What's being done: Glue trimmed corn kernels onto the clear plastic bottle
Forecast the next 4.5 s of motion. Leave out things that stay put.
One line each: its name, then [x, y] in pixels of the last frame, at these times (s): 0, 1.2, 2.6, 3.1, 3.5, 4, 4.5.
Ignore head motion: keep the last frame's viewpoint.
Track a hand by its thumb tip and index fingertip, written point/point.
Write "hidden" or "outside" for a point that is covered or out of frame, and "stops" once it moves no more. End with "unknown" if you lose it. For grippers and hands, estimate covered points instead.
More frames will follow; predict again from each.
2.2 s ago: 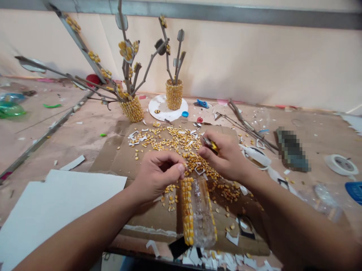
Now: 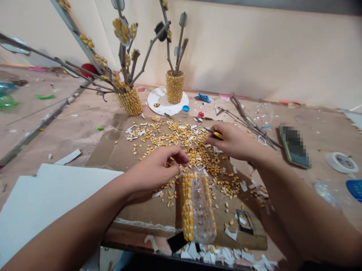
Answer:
yellow utility knife: [215, 134] [210, 153] [216, 136] [215, 161] [206, 171] [210, 164] [207, 161]
yellow corn kernel: hidden [190, 157] [183, 164] [189, 160] [188, 158] hidden hidden
left hand: [177, 167]/[188, 165] [192, 158]/[195, 159] [184, 164]/[182, 167] [195, 162]/[187, 166] [197, 157]/[189, 165] [194, 187]/[195, 174] [195, 188]/[198, 175]
right hand: [205, 140]/[211, 142] [194, 161]/[195, 161] [200, 139]/[210, 146] [206, 158]/[196, 157] [205, 158]/[190, 160] [206, 172]/[208, 176] [202, 171]/[203, 173]

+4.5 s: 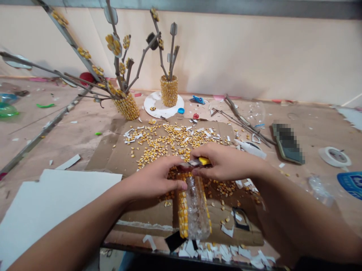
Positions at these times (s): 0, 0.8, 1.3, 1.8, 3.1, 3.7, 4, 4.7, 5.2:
yellow utility knife: [200, 161] [205, 138] [199, 144] [199, 143] [205, 152] [188, 158] [187, 160] [209, 149] [205, 165]
left hand: [189, 187]/[192, 174] [174, 146]/[174, 156] [150, 128]/[152, 118] [151, 135]/[155, 132] [181, 152]/[181, 155] [183, 152]/[178, 159] [183, 151]/[177, 159] [181, 155]/[176, 162] [187, 156]/[179, 160]
right hand: [196, 171]/[196, 172] [202, 141]/[203, 143] [201, 148]/[198, 149] [199, 147]/[199, 147] [182, 157]/[185, 160] [177, 164]/[192, 159] [176, 166]/[189, 159] [191, 149]/[197, 150] [190, 162]/[183, 162]

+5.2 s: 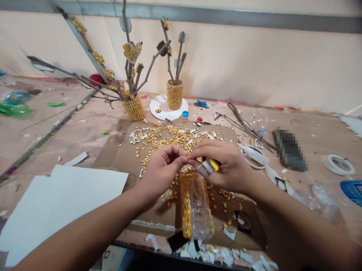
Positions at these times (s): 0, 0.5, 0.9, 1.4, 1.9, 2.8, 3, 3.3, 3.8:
yellow utility knife: [210, 166] [212, 164] [208, 163] [213, 152] [218, 147] [209, 153] [208, 154] [212, 151] [211, 148]
left hand: [193, 156]/[185, 160] [198, 191]/[196, 174] [198, 192]/[197, 174] [196, 191]/[196, 173] [189, 192]/[195, 169] [176, 166]/[185, 161] [174, 163]/[182, 158] [179, 162]/[184, 158] [189, 157]/[189, 158]
right hand: [195, 162]/[189, 162] [205, 176]/[208, 176] [203, 174]/[206, 175] [203, 161]/[208, 163] [220, 156]/[219, 158] [212, 159]/[210, 162] [215, 159]/[210, 161] [210, 159]/[209, 159] [189, 155]/[192, 156]

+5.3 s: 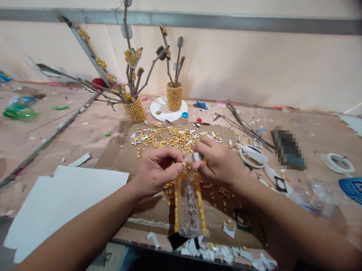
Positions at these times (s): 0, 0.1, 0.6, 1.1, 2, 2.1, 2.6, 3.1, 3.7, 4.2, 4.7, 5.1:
yellow utility knife: [198, 157] [206, 141] [213, 173] [203, 164] [197, 163] [197, 163] [203, 155] [199, 148] [200, 147] stops
left hand: [187, 165]/[184, 169] [187, 166]/[182, 168] [196, 165]/[186, 167] [188, 190]/[187, 173] [189, 191]/[191, 175] [189, 191]/[191, 175] [183, 177]/[182, 166] [168, 156]/[171, 158] [151, 159]/[151, 162] [152, 168]/[151, 171] [152, 166]/[153, 169] [152, 167]/[156, 171]
right hand: [192, 163]/[199, 159] [198, 149]/[204, 152] [195, 166]/[187, 166] [194, 171]/[197, 175] [188, 171]/[192, 173] [189, 171]/[193, 173] [191, 158]/[197, 162] [195, 151]/[197, 154] stops

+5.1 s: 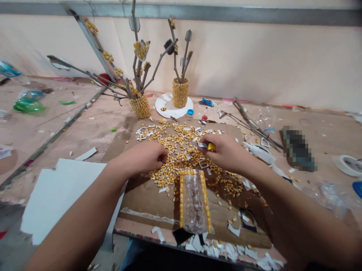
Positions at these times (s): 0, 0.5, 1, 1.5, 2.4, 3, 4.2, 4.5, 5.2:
yellow utility knife: [208, 146] [208, 145] [207, 177] [203, 177] [202, 162] [198, 165] [214, 152] [214, 154] [206, 167]
yellow corn kernel: hidden hidden [189, 160] [189, 157] [187, 158] [189, 160] [193, 152] [196, 154] hidden
left hand: [157, 163]/[161, 166] [158, 166]/[159, 168] [195, 164]/[182, 162] [196, 159]/[190, 159] [191, 156]/[186, 158] [192, 163]/[188, 163] [195, 152]/[191, 156] [198, 159]/[194, 159] [197, 193]/[193, 170]
right hand: [202, 150]/[203, 151] [203, 150]/[202, 150] [197, 164]/[186, 162] [196, 165]/[187, 160] [191, 168]/[202, 163] [188, 175]/[198, 168] [197, 154]/[194, 155] [201, 157]/[197, 156] [204, 173]/[206, 175]

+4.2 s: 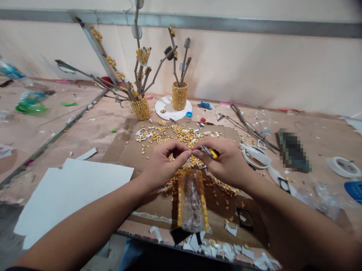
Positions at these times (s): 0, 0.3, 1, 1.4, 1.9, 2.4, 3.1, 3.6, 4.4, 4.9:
yellow utility knife: [211, 152] [212, 154] [204, 167] [205, 160] [215, 142] [215, 143] [208, 146] [212, 145] [206, 149] [196, 155]
left hand: [193, 152]/[190, 156] [195, 159]/[192, 159] [195, 192]/[192, 170] [195, 191]/[194, 167] [193, 191]/[192, 168] [194, 189]/[191, 168] [177, 149]/[177, 151] [193, 152]/[192, 155] [190, 150]/[187, 153] [196, 152]/[188, 155]
right hand: [195, 154]/[193, 155] [199, 156]/[195, 156] [202, 173]/[204, 175] [197, 170]/[199, 166] [202, 147]/[206, 149] [215, 147]/[214, 150] [209, 150]/[210, 152] [193, 150]/[195, 153] [191, 155]/[196, 153] [190, 160]/[197, 160]

